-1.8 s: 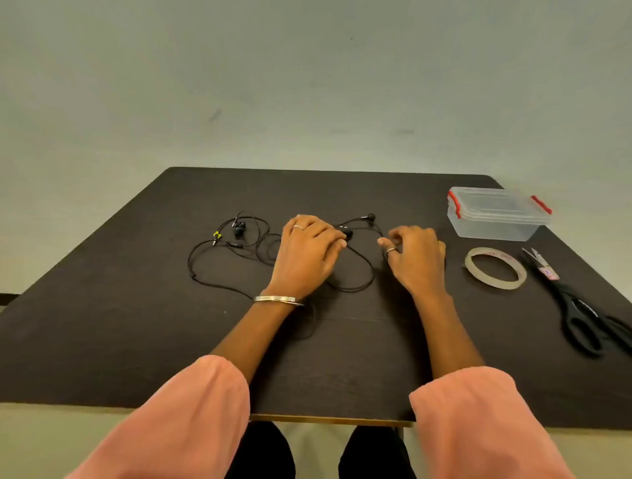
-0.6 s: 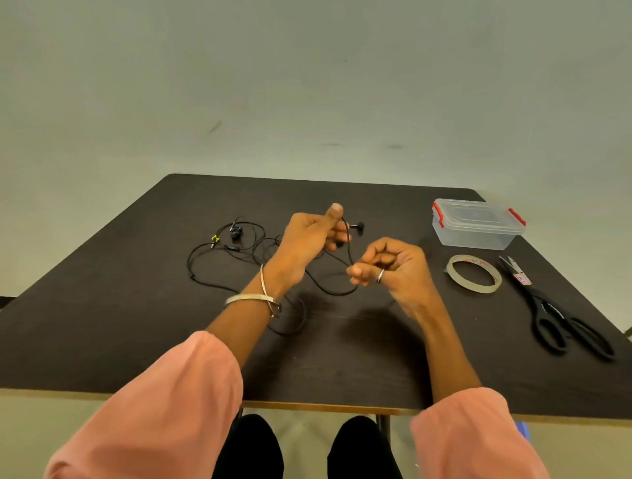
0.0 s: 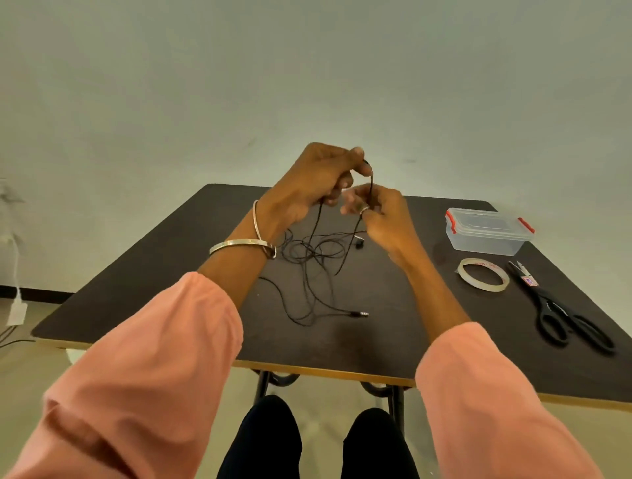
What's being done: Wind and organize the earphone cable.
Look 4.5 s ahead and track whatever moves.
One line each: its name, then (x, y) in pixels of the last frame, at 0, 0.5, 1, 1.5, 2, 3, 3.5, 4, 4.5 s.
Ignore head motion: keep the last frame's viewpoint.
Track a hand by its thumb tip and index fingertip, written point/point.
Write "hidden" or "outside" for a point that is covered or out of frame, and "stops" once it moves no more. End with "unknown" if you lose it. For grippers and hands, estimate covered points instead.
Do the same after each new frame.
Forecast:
black wired earphones: (351, 237) (344, 161) (369, 177) (382, 165) (351, 169) (368, 138) (380, 186) (388, 192) (398, 222)
left hand: (360, 148)/(367, 176) (225, 83)/(250, 85) (354, 192)/(339, 150) (375, 158)/(378, 177) (289, 125)/(298, 124) (297, 47)/(314, 37) (328, 130)/(341, 131) (349, 166)/(360, 170) (358, 206)/(362, 223)
right hand: (350, 202)/(347, 192) (417, 214)/(408, 219) (388, 158)/(382, 164) (384, 158)/(387, 163) (406, 221)/(398, 219) (453, 153)/(443, 148) (425, 280)/(414, 264) (386, 208)/(374, 208) (447, 230)/(460, 207)

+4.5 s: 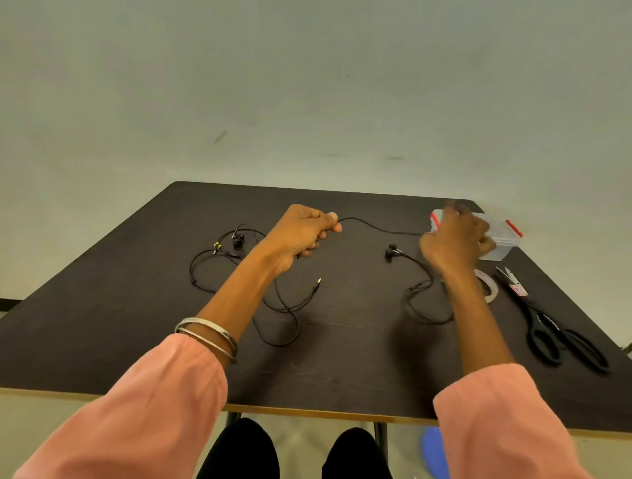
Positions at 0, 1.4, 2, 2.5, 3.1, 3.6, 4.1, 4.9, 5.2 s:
black wired earphones: (380, 230) (351, 257) (380, 236) (353, 262) (351, 253) (345, 256) (378, 255) (337, 262) (349, 269)
left hand: (335, 213)/(340, 231) (324, 194)/(340, 192) (326, 194)/(334, 211) (336, 209)/(340, 226) (324, 236)/(337, 239) (329, 244)/(343, 244) (322, 236)/(333, 227) (320, 243)/(318, 222) (339, 256)/(345, 230)
right hand: (433, 237)/(447, 212) (343, 218)/(333, 213) (366, 212)/(376, 181) (339, 230)/(342, 213) (360, 235)/(366, 207) (350, 242)/(330, 231) (336, 250)/(331, 250) (331, 239)/(331, 249) (347, 213)/(348, 230)

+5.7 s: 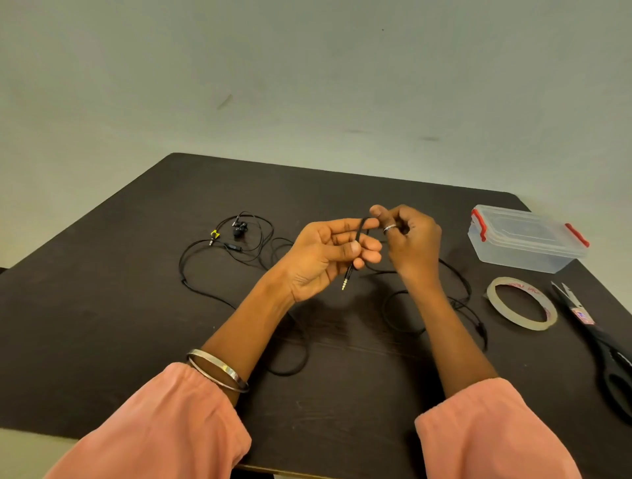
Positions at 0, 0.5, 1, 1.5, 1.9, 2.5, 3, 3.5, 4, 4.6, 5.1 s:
black wired earphones: (371, 270) (326, 240) (337, 248) (365, 251) (334, 226) (310, 245) (352, 250) (355, 242) (309, 240) (349, 251) (366, 246)
left hand: (362, 247)/(377, 225) (298, 210)/(305, 197) (329, 237)/(341, 214) (359, 252)/(382, 246) (322, 215)/(343, 210) (303, 213)/(314, 209) (351, 245)/(370, 238) (344, 222)/(370, 223) (299, 208)/(312, 203) (346, 241)/(367, 241) (356, 231)/(381, 231)
right hand: (378, 208)/(382, 229) (331, 247)/(326, 251) (342, 246)/(341, 248) (380, 217)/(381, 219) (349, 239)/(345, 249) (317, 267)/(318, 271) (368, 218)/(371, 226) (374, 215)/(371, 229) (324, 275)/(319, 279) (359, 236)/(363, 239) (383, 216)/(381, 224)

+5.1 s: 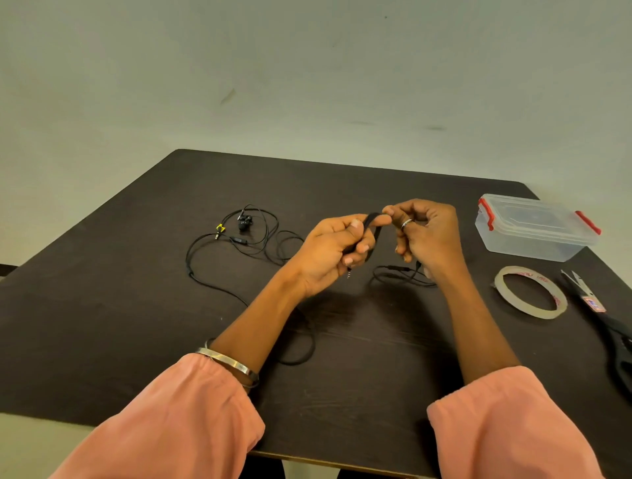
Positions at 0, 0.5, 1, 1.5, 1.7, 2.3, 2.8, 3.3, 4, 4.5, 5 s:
black wired earphones: (371, 237) (323, 230) (317, 217) (316, 222) (330, 228) (372, 229) (324, 196) (309, 198) (334, 242) (368, 254) (356, 241)
left hand: (361, 222)/(387, 222) (316, 203)/(330, 195) (298, 194)/(305, 187) (310, 196)/(314, 183) (326, 213)/(338, 203) (361, 235)/(378, 237) (301, 179)/(331, 176) (286, 177)/(312, 173) (337, 225)/(348, 234) (367, 234)/(378, 254) (353, 213)/(358, 230)
right hand: (389, 206)/(386, 215) (337, 248)/(329, 240) (350, 240)/(347, 231) (341, 263)/(332, 267) (348, 248)/(340, 253) (398, 200)/(395, 188) (368, 218)/(357, 231) (345, 243)/(338, 250) (346, 242)/(341, 244) (385, 222)/(372, 214) (371, 228)/(353, 214)

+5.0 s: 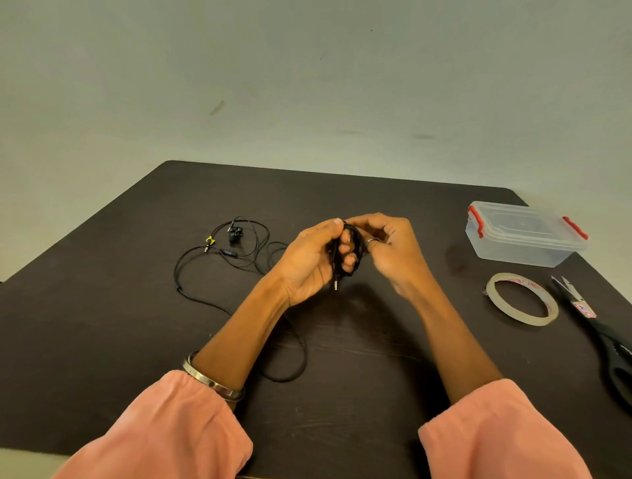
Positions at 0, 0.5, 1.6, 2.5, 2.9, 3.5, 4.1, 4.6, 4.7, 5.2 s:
black wired earphones: (347, 251) (338, 250) (335, 256) (333, 254) (336, 252) (341, 249) (331, 246) (333, 249) (338, 248) (421, 283)
left hand: (343, 223)/(348, 240) (338, 225)/(343, 243) (335, 226)/(339, 245) (330, 225)/(347, 230) (332, 225)/(347, 227) (332, 229)/(348, 237) (320, 216)/(331, 232) (324, 218)/(335, 235) (322, 219)/(333, 236) (403, 267)/(404, 274)
right hand: (362, 238)/(343, 224) (347, 250)/(338, 237) (347, 249)/(336, 245) (350, 240)/(338, 233) (345, 230)/(339, 225) (354, 229)/(347, 226) (363, 251)/(363, 239) (336, 257)/(332, 236) (350, 252)/(345, 237) (445, 275)/(438, 262)

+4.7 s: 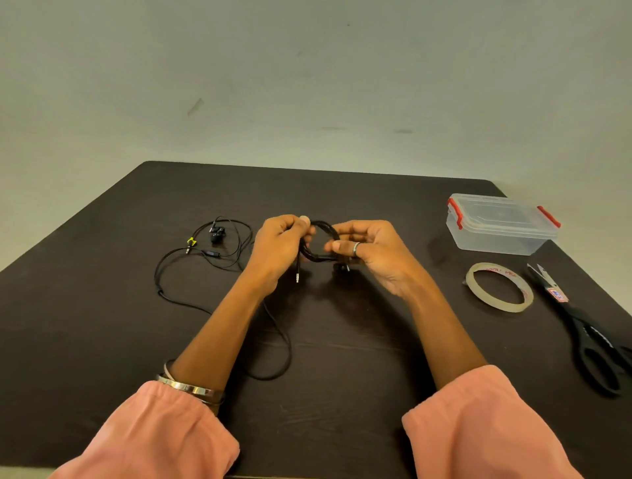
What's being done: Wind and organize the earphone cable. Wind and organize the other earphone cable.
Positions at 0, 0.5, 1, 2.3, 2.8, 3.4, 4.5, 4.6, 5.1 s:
black wired earphones: (320, 245) (415, 286) (412, 310) (408, 319) (400, 352) stops
black wired earphones with yellow tag: (214, 256) (214, 256) (214, 256) (214, 256) (214, 256) (196, 288) (147, 281) (154, 270) (143, 277)
left hand: (304, 216)/(315, 232) (384, 261)/(386, 267) (384, 273)/(381, 267) (368, 303)/(389, 279) (242, 278)/(248, 267) (241, 351)/(242, 343) (50, 137)/(59, 138) (61, 108)/(85, 124) (75, 85)/(123, 73)
right hand: (333, 248)/(327, 233) (425, 267)/(417, 255) (423, 280)/(411, 277) (430, 266)/(420, 260) (303, 314)/(269, 305) (265, 331)/(257, 331) (246, 332)/(229, 340) (234, 352)/(213, 355) (172, 217)/(167, 224)

